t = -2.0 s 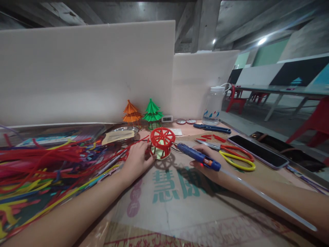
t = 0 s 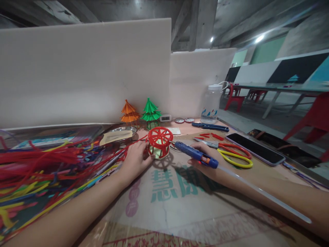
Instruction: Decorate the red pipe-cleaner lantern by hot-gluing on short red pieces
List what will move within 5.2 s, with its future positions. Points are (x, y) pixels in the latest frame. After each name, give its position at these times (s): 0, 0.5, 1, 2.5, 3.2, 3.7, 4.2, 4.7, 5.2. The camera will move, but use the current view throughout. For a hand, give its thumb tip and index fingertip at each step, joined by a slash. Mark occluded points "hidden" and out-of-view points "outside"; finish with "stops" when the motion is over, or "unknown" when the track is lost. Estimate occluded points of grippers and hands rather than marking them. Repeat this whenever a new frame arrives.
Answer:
red pipe-cleaner lantern: (160, 142) (160, 143) (163, 147) stops
blue hot glue gun: (196, 155) (196, 150) (183, 121) (177, 125) stops
short red pipe-cleaner piece: hidden hidden hidden (169, 169) (170, 170) (169, 173) (177, 142) (175, 148) (175, 148)
left hand: (153, 154)/(151, 148) (153, 154)/(152, 148) (150, 153)/(153, 150) (155, 174)/(161, 176) (159, 173)/(164, 174) (157, 177)/(162, 178) (150, 154)/(151, 138) (159, 161)/(159, 150) (157, 162)/(158, 153)
right hand: (189, 160)/(188, 152) (187, 156)/(190, 147) (179, 126)/(182, 126) unknown

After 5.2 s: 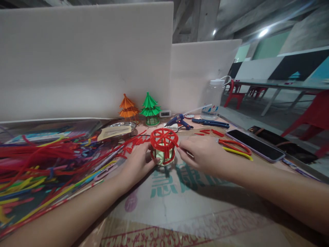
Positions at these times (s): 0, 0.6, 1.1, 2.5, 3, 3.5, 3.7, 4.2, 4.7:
left hand: (157, 158)/(158, 149) (157, 159)/(158, 148) (158, 157)/(159, 147) (157, 156)/(156, 154) (157, 156)/(156, 154) (157, 156)/(156, 154) (158, 157)/(156, 155) (137, 137)/(139, 140) (145, 149)/(145, 149)
right hand: (179, 149)/(184, 155) (178, 152)/(183, 157) (178, 155)/(169, 139) (192, 197)/(181, 201) unknown

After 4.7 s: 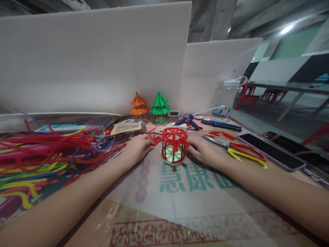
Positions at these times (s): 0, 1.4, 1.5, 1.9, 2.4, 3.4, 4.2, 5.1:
red pipe-cleaner lantern: (174, 145) (173, 145) (174, 144) (171, 142) (167, 140) (169, 139) (169, 141) (168, 139)
blue hot glue gun: (187, 121) (186, 120) (189, 118) (214, 126) (212, 138) (205, 134) (205, 134) (203, 138)
left hand: (154, 146)/(153, 146) (167, 153)/(163, 152) (166, 152)/(163, 151) (164, 150)/(161, 149) (165, 151)/(159, 150) (162, 150)/(159, 155) (167, 152)/(161, 158) (165, 150)/(159, 145)
right hand: (186, 145)/(184, 150) (188, 126)/(190, 123) (190, 124)/(190, 121) (202, 130)/(198, 132) (199, 143)/(199, 148) (197, 136)/(197, 144) (197, 136)/(196, 144) (196, 142)/(194, 147)

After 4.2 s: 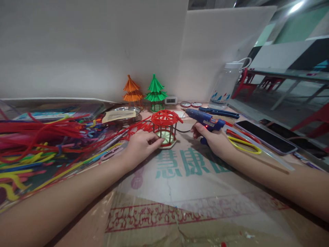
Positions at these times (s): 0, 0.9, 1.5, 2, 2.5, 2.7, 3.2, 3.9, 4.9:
blue hot glue gun: (204, 120) (201, 124) (201, 136) (198, 140) (208, 124) (204, 119) (202, 121) (204, 133) (198, 137)
left hand: (163, 139)/(157, 145) (161, 138)/(155, 133) (156, 135)/(156, 128) (156, 134)/(155, 128) (161, 138)/(155, 121) (168, 140)/(160, 115) (165, 139)/(165, 122) (159, 136)/(155, 130) (157, 133)/(155, 128)
right hand: (195, 122)/(194, 131) (193, 128)/(191, 134) (189, 142)/(194, 143) (187, 146)/(191, 138) (198, 126)/(197, 136) (196, 121)/(195, 134) (193, 122)/(194, 135) (194, 139)/(194, 140) (188, 144)/(193, 136)

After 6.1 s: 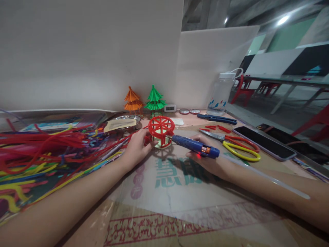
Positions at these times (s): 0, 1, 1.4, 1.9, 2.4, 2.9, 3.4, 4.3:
red pipe-cleaner lantern: (161, 132) (161, 132) (162, 132) (162, 132) (162, 132) (162, 132) (168, 139) (167, 139)
blue hot glue gun: (194, 145) (194, 145) (195, 146) (194, 146) (193, 146) (194, 146) (196, 111) (182, 115)
left hand: (157, 140)/(155, 135) (157, 140)/(155, 135) (157, 141)/(154, 137) (156, 141)/(155, 136) (156, 140)/(155, 136) (156, 141)/(155, 136) (161, 148)/(158, 144) (144, 136)/(144, 141)
right hand: (184, 153)/(190, 146) (184, 154)/(188, 147) (185, 153)/(189, 146) (185, 152)/(187, 145) (184, 153)/(186, 146) (186, 151)/(188, 146) (187, 114)/(189, 122) (193, 118)/(192, 118)

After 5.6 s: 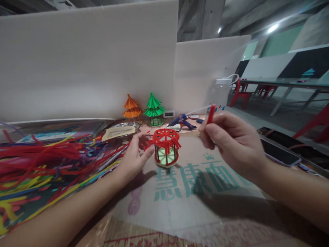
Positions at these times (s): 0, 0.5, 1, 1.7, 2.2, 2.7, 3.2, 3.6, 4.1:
short red pipe-cleaner piece: (211, 115) (175, 153) (175, 151) (172, 154) stops
left hand: (153, 146)/(148, 136) (160, 157)/(158, 153) (160, 157)/(159, 145) (160, 157)/(160, 146) stops
right hand: (201, 127)/(204, 136) (177, 160)/(177, 169) (176, 157)/(179, 168) (173, 158)/(178, 170) (176, 162)/(174, 144) (175, 158)/(173, 150) stops

